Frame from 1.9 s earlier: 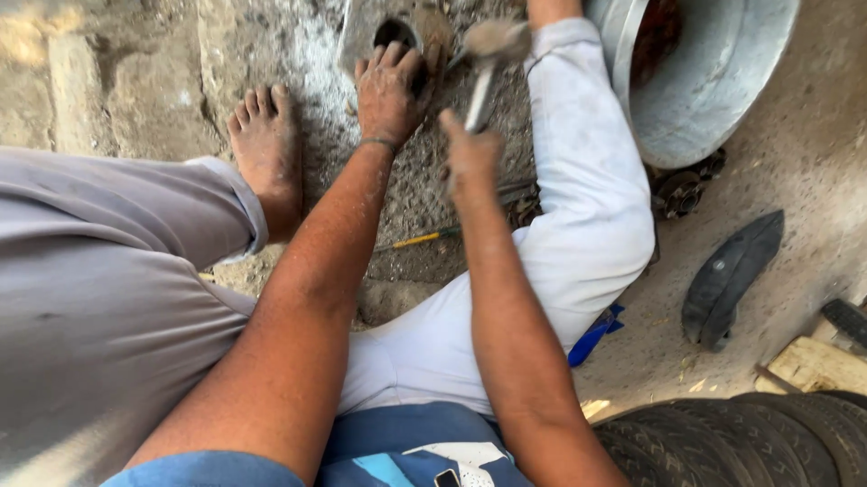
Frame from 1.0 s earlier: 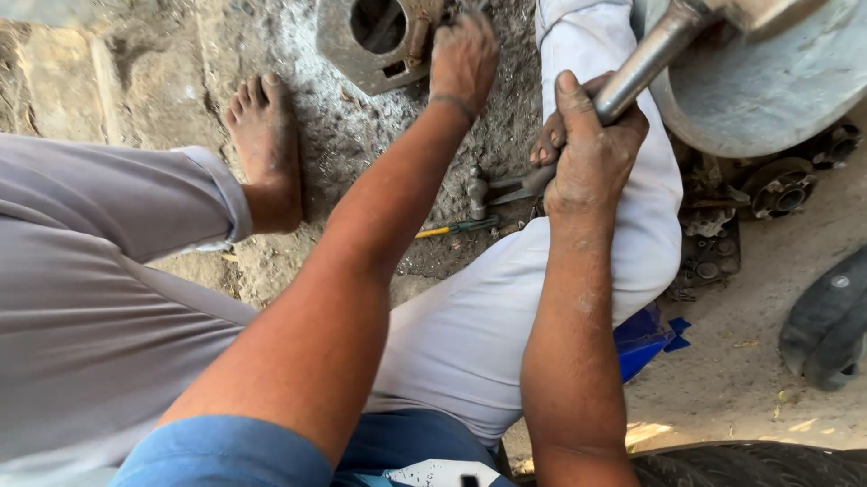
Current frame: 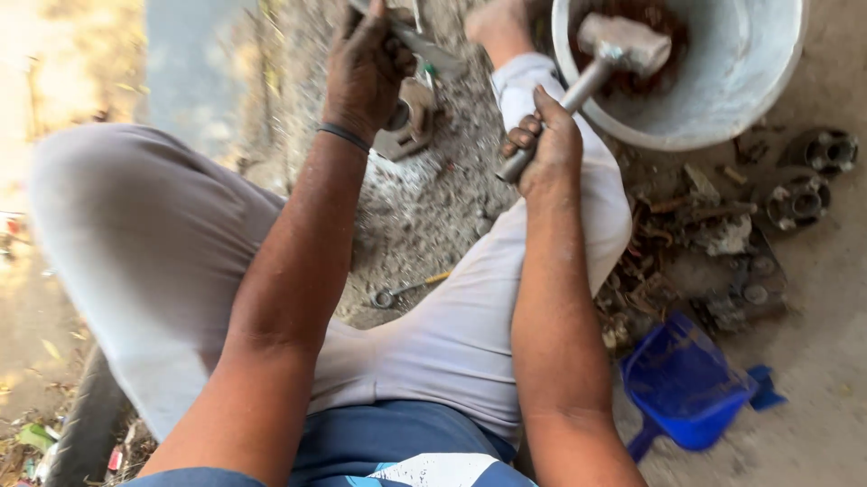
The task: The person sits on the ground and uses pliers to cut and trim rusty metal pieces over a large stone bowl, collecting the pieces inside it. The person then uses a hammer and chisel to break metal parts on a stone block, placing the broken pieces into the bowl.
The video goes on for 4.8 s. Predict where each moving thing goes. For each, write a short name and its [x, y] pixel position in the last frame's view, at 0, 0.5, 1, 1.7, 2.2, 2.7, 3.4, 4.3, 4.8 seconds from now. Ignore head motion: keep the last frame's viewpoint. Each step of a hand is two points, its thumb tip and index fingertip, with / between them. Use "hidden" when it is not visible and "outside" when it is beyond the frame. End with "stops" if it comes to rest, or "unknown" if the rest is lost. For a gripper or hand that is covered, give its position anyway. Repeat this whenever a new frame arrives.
steel-handled sledge hammer: [593, 78] [585, 80] [590, 86] [575, 100] [574, 101] [573, 98] [565, 105] [436, 112] [582, 26]
flat steel chisel: [410, 38] [380, 34] [372, 80] [393, 110] [398, 106] [405, 95] [402, 99] [421, 100] [431, 100]
left hand: [378, 16]/[386, 1] [359, 19]/[361, 18] [385, 71]/[373, 66] [413, 109]/[403, 109] [419, 108]/[409, 107] [422, 101]/[416, 98] [421, 100]/[410, 105] [427, 106]/[419, 93] [437, 106]/[429, 97]
right hand: [543, 86]/[545, 113] [535, 99]/[539, 126] [548, 100]/[550, 127] [541, 110]/[544, 132] [539, 113]/[543, 134] [536, 113]/[541, 135] [529, 121]/[536, 135] [427, 141]/[446, 152] [653, 14]/[636, 41]

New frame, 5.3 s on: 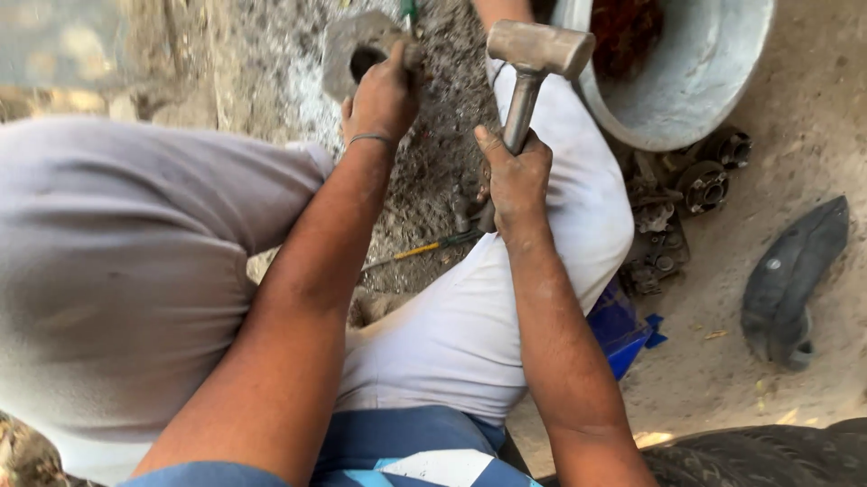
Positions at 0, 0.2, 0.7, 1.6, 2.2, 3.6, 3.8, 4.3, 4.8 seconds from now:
steel-handled sledge hammer: [524, 95] [545, 85] [542, 94] [799, 134] [547, 63] [834, 71] [497, 68] [569, 61] [571, 69]
flat steel chisel: [410, 57] [370, 41] [378, 45] [426, 53] [364, 41] [430, 30] [401, 40] [375, 22] [389, 30]
left hand: [420, 58]/[410, 49] [405, 44]/[395, 38] [413, 45]/[396, 32] [430, 53]/[418, 44] [403, 26]/[394, 24] [430, 36]/[421, 28] [422, 43]/[413, 23] [412, 18]/[403, 14] [418, 35]/[411, 34]
right hand: [482, 135]/[495, 148] [495, 117]/[506, 134] [499, 120]/[508, 138] [709, 89]/[660, 106] [497, 95]/[513, 107] [762, 28]/[699, 50] [484, 122]/[502, 114] [520, 100]/[538, 109] [522, 101]/[537, 115]

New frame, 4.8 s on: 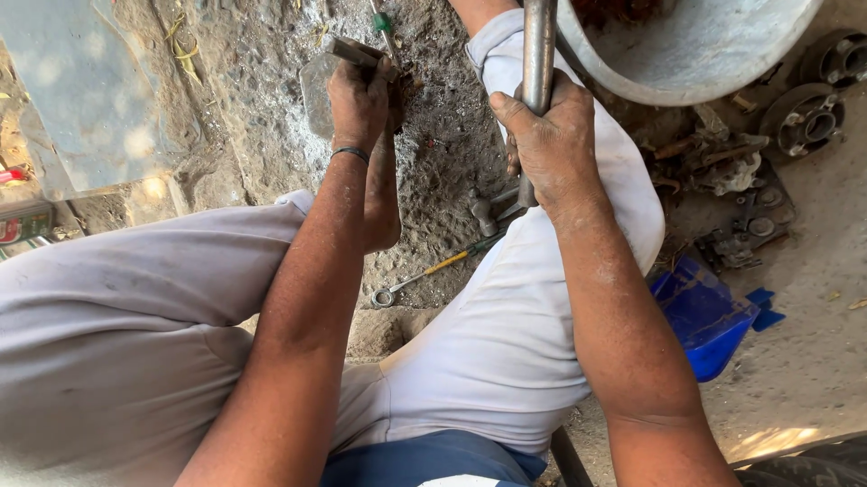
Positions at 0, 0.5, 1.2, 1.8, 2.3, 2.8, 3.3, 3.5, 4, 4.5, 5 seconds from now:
steel-handled sledge hammer: [539, 47] [530, 54] [523, 59] [525, 70] [517, 70] [518, 72] [514, 71] [513, 76] [500, 69] outside [482, 37]
flat steel chisel: [360, 55] [368, 55] [366, 77] [356, 82] [351, 72] [375, 78] [349, 62] [360, 64] [389, 51] [400, 41] [391, 50]
left hand: [390, 51]/[385, 50] [393, 49]/[386, 52] [386, 61]/[375, 68] [382, 59]/[377, 57] [387, 52]/[382, 49] [407, 62]/[401, 66] [384, 47]/[378, 46] [391, 48]/[382, 48] [402, 45]/[391, 40] [401, 46]/[396, 48] [406, 59]/[393, 46]
right hand: [491, 100]/[513, 111] [485, 100]/[505, 109] [482, 103]/[500, 109] [483, 100]/[503, 110] [478, 101]/[496, 109] [480, 103]/[497, 109] [478, 106]/[494, 107] [478, 106]/[493, 107] [465, 93]/[487, 103] [531, 19]/[538, 41] [462, 109]/[481, 100]

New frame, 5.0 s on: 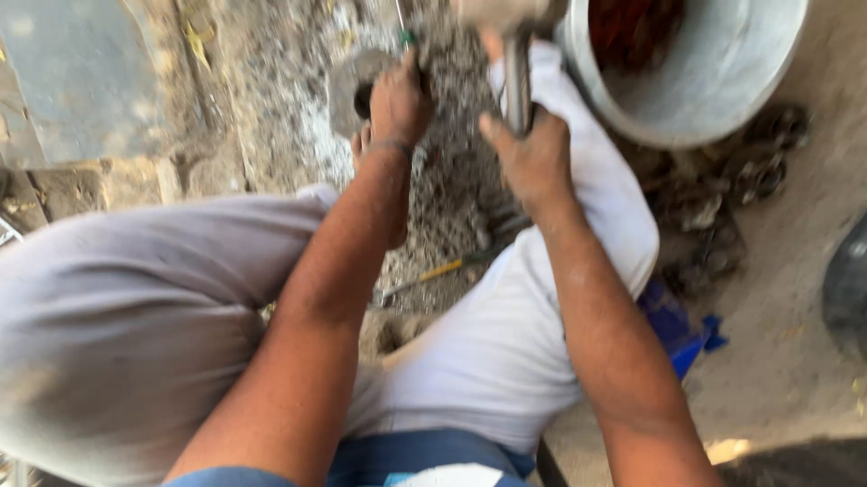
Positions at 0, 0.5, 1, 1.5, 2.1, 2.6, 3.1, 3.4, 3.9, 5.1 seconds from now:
steel-handled sledge hammer: [516, 61] [550, 67] [546, 70] [571, 26] [501, 87] [604, 92] [580, 96] [484, 101] hidden [574, 86]
flat steel chisel: [417, 61] [376, 61] [405, 70] [423, 79] [427, 63] [393, 66] [422, 81] [427, 74] [420, 67] [401, 87]
left hand: [430, 71]/[420, 57] [410, 55]/[399, 55] [428, 65]/[417, 62] [431, 74]/[424, 66] [429, 75]/[423, 56] [415, 65]/[403, 63] [426, 85]/[418, 78] [434, 86]/[420, 75] [426, 91]/[422, 68] [419, 80]/[407, 77]
right hand: [489, 123]/[506, 118] [510, 102]/[523, 111] [507, 99]/[526, 103] [536, 106]/[558, 100] [486, 155]/[507, 155] [541, 113]/[562, 137] [521, 117]/[543, 146] [481, 151]/[501, 145] [522, 118]/[546, 115] [523, 127]/[537, 138]

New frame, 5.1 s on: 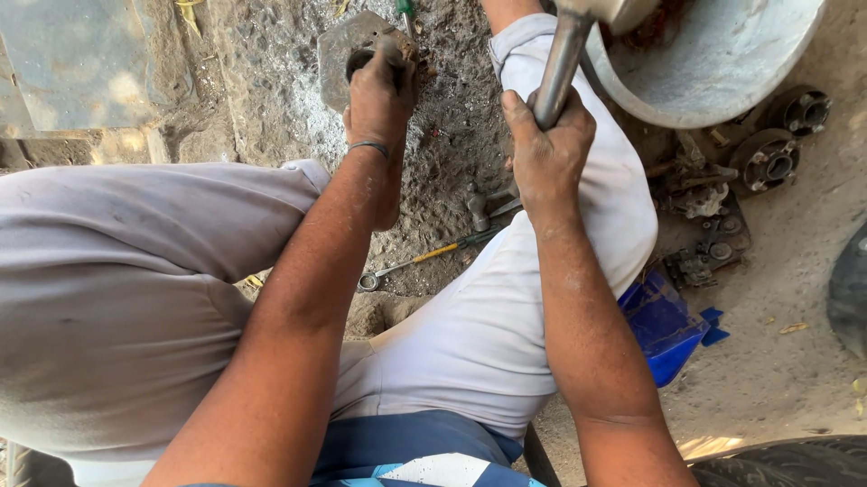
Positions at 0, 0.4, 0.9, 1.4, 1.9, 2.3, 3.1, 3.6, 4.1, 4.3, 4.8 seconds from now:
steel-handled sledge hammer: [565, 54] [446, 84] [479, 75] [517, 65] [534, 65] [522, 73] [516, 68] [512, 65] [541, 61] [538, 62] [489, 61]
flat steel chisel: [393, 57] [407, 54] [423, 50] [385, 47] [374, 57] [393, 64] [428, 54] [390, 54] [380, 49] [394, 51] [423, 36]
left hand: [411, 50]/[399, 46] [422, 58]/[407, 37] [421, 57]/[412, 51] [411, 48]/[393, 32] [403, 55]/[398, 57] [412, 59]/[409, 60] [418, 68]/[418, 56] [407, 54]/[399, 48] [411, 42]/[397, 40] [416, 54]/[409, 51] [415, 52]/[417, 32]
right hand: [511, 97]/[526, 109] [457, 135]/[479, 129] [548, 86]/[566, 67] [479, 123]/[497, 124] [492, 116]/[513, 126] [488, 119]/[505, 123] [663, 125]/[700, 109] [475, 138]/[489, 144] [486, 121]/[506, 130] [489, 131]/[505, 139] [489, 119]/[514, 114]

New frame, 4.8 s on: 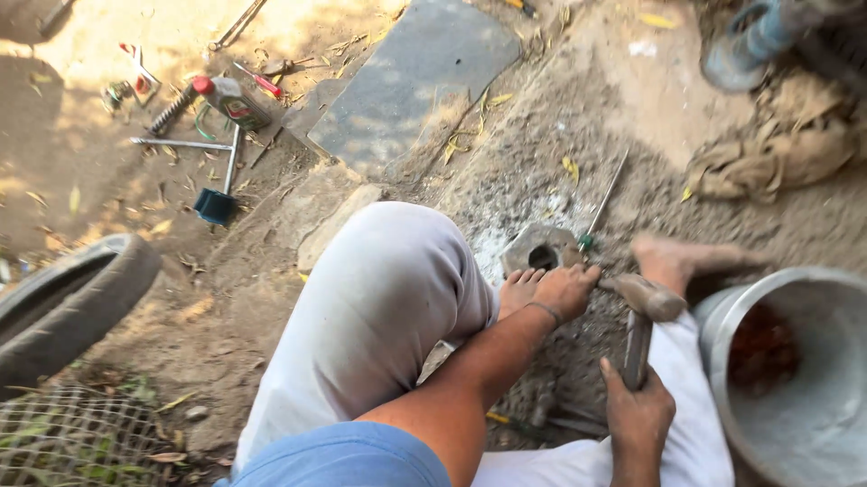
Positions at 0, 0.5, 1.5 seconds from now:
steel-handled sledge hammer: [639, 329] [661, 353] [693, 341]
flat steel chisel: [603, 281] [607, 280] [571, 280]
left hand: [590, 285]/[599, 276] [585, 280]/[590, 271] [573, 286]/[576, 273]

